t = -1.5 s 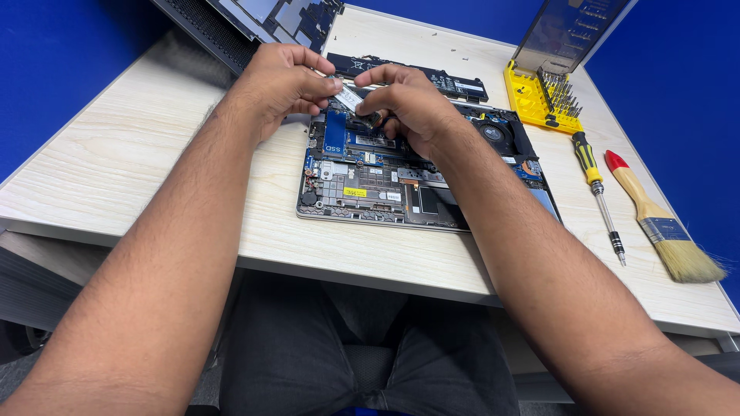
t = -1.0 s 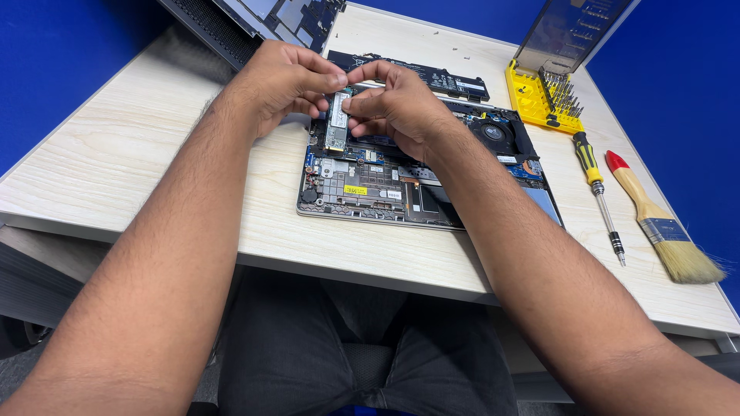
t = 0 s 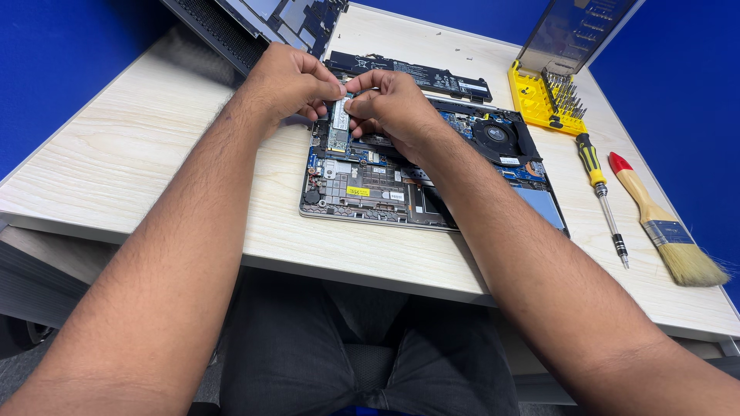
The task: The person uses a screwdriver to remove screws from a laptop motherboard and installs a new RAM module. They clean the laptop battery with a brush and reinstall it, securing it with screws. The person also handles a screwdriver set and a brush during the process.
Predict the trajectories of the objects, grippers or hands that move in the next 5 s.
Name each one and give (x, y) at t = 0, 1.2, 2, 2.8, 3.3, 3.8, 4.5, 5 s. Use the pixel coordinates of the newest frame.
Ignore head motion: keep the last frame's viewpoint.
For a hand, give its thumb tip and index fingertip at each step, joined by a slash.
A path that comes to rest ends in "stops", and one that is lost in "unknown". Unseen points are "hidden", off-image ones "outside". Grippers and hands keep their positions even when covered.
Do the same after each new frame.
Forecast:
yellow and black screwdriver: (600, 190) (600, 190) (600, 190) (605, 184) (599, 185) (669, 57) (555, 89) (547, 88)
left hand: (338, 93)/(334, 89) (324, 104)/(334, 96) (325, 100)/(337, 89) (310, 131)/(306, 123) (296, 122)/(297, 123) (382, 69)/(380, 82) (397, 84)/(400, 83) (397, 83)/(399, 83)
right hand: (349, 102)/(345, 93) (353, 94)/(345, 107) (372, 70)/(365, 79) (573, 173)/(596, 168) (581, 179)/(612, 186) (680, 36)/(658, 51) (563, 77)/(543, 72) (554, 77)/(535, 72)

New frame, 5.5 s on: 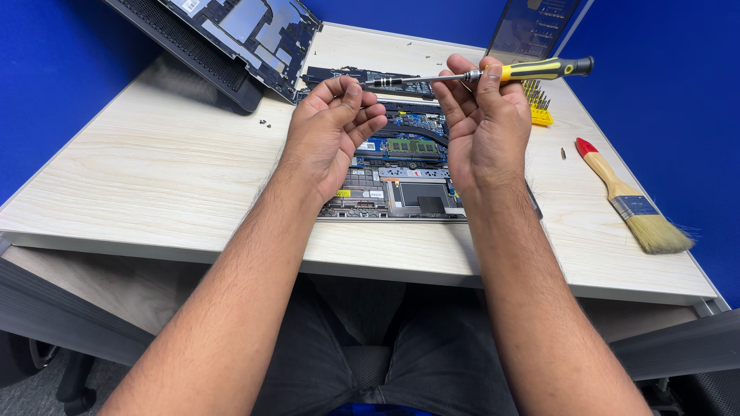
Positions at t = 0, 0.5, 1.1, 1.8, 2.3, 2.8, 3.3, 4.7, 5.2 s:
yellow and black screwdriver: (483, 74) (476, 72) (409, 27) (325, 36) (321, 38) (322, 41) (316, 32) (305, 18) hidden
left hand: (357, 87)/(360, 86) (354, 89)/(357, 88) (311, 125)/(307, 116) (319, 139)/(315, 133) (318, 139)/(315, 134) (319, 138)/(315, 133) (312, 105)/(310, 97) (310, 123)/(304, 101) (311, 124)/(308, 105)
right hand: (499, 66)/(483, 64) (493, 56)/(482, 66) (421, 1)/(421, 11) outside/(338, 10) (333, 2)/(336, 13) (335, 6)/(338, 17) (311, 5)/(322, 16) outside unknown

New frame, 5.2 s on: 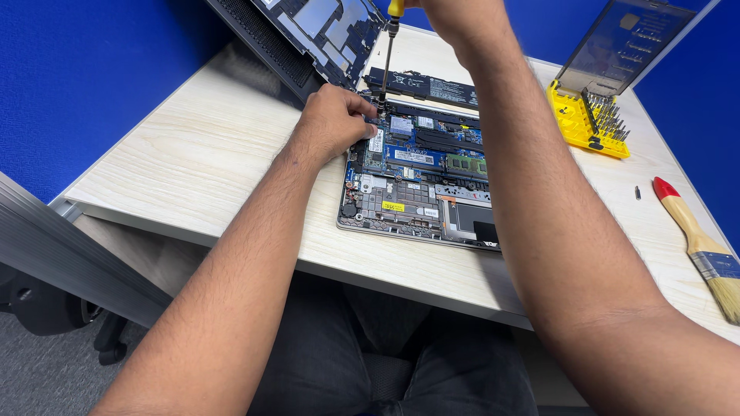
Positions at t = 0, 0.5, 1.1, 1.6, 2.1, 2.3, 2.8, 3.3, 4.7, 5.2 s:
yellow and black screwdriver: hidden hidden (408, 29) (473, 27) (491, 40) (487, 45) (488, 49) (484, 47) (433, 42) (426, 40)
left hand: (375, 133)/(374, 113) (374, 132)/(374, 116) (375, 132)/(375, 121) (379, 124)/(375, 113) (392, 105)/(384, 102) (389, 103)/(384, 102) (382, 95)/(381, 95) (381, 95)/(379, 95) (378, 143)/(370, 120) (378, 142)/(375, 118)

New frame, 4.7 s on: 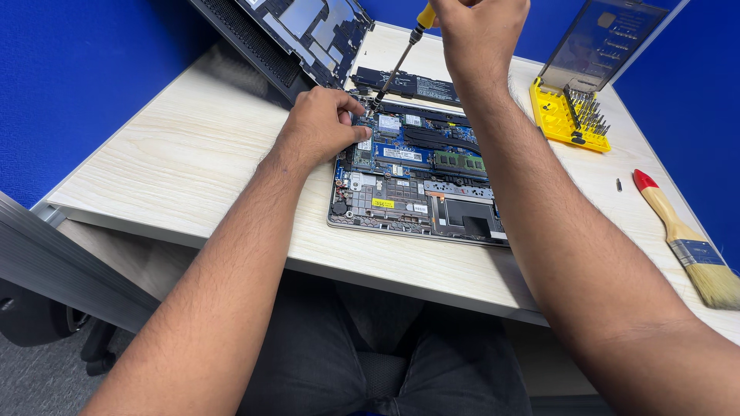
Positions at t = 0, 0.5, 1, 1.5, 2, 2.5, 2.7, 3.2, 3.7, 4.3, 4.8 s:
yellow and black screwdriver: (416, 35) (409, 33) (406, 36) (389, 24) (369, 16) (386, 22) (382, 23) (380, 22) (383, 24) (388, 27) (380, 27)
left hand: (365, 137)/(357, 115) (365, 137)/(362, 113) (365, 135)/(361, 114) (365, 133)/(358, 111) (364, 133)/(357, 111) (373, 104)/(366, 98) (371, 98)/(368, 96) (368, 97)/(370, 91) (379, 101)/(371, 92) (380, 98)/(372, 89) (377, 95)/(375, 89)
right hand: outside outside outside/(433, 1) outside (367, 44)/(364, 35) (369, 58)/(384, 54) (369, 55)/(369, 47) (370, 60)/(370, 62) (366, 62)/(374, 63) (371, 55)/(383, 58) (373, 57)/(366, 51)

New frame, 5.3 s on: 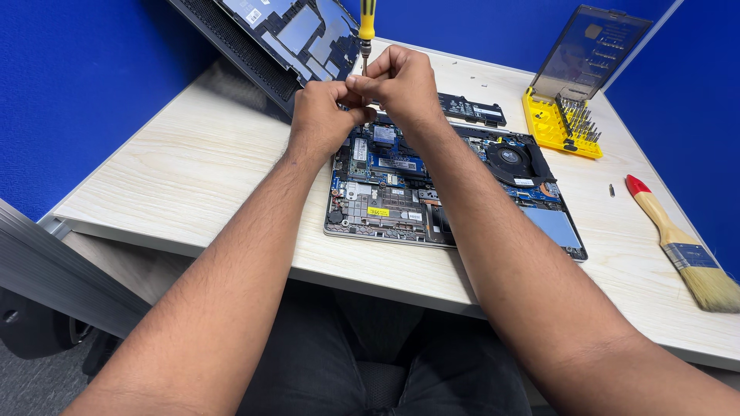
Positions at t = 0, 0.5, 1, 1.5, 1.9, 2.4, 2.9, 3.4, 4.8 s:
yellow and black screwdriver: (365, 46) (375, 46) (365, 44) (506, 94) (587, 191) (578, 207) hidden hidden (617, 233)
black laptop battery: (458, 107) (458, 107) (458, 107) (458, 107) (458, 107) (458, 107) (458, 107) (419, 88) (464, 117)
left hand: (372, 116)/(364, 108) (373, 116)/(365, 106) (369, 116)/(363, 106) (361, 136)/(357, 124) (399, 168)/(394, 168) (431, 174)/(427, 170) (418, 164)/(434, 160) (409, 154)/(422, 152) (406, 112)/(399, 128)
right hand: (356, 78)/(369, 79) (367, 73)/(365, 70) (362, 75)/(361, 73) (504, 114)/(509, 119) (586, 210)/(595, 211) (577, 224)/(591, 227) (462, 116)/(473, 108) (424, 125)/(420, 99) (429, 152)/(460, 109)

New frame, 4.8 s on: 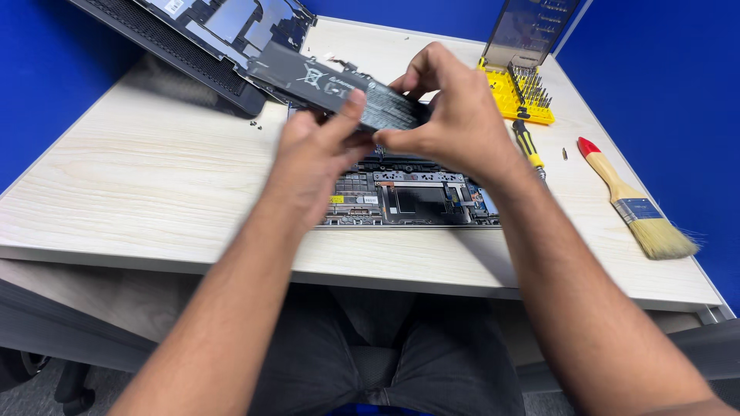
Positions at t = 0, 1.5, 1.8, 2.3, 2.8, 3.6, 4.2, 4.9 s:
black laptop battery: (353, 95) (370, 73) (374, 75) (374, 82) (371, 92) (388, 60) (376, 68) (357, 76)
wooden brush with red tip: (628, 198) (464, 123) (494, 101) (486, 97) (490, 100) (413, 102) (408, 70) (568, 105)
left hand: (353, 95)/(351, 113) (369, 68)/(369, 80) (365, 68)/(373, 77) (376, 78)/(356, 91) (377, 75)/(351, 84) (320, 66)/(386, 61) (318, 74)/(377, 55) (287, 64)/(321, 50)
right hand: (383, 135)/(410, 88) (434, 127)/(456, 104) (463, 97)/(488, 75) (465, 97)/(484, 71) (470, 101)/(486, 76) (407, 106)/(423, 81) (402, 80)/(411, 44) (552, 98)/(569, 88)

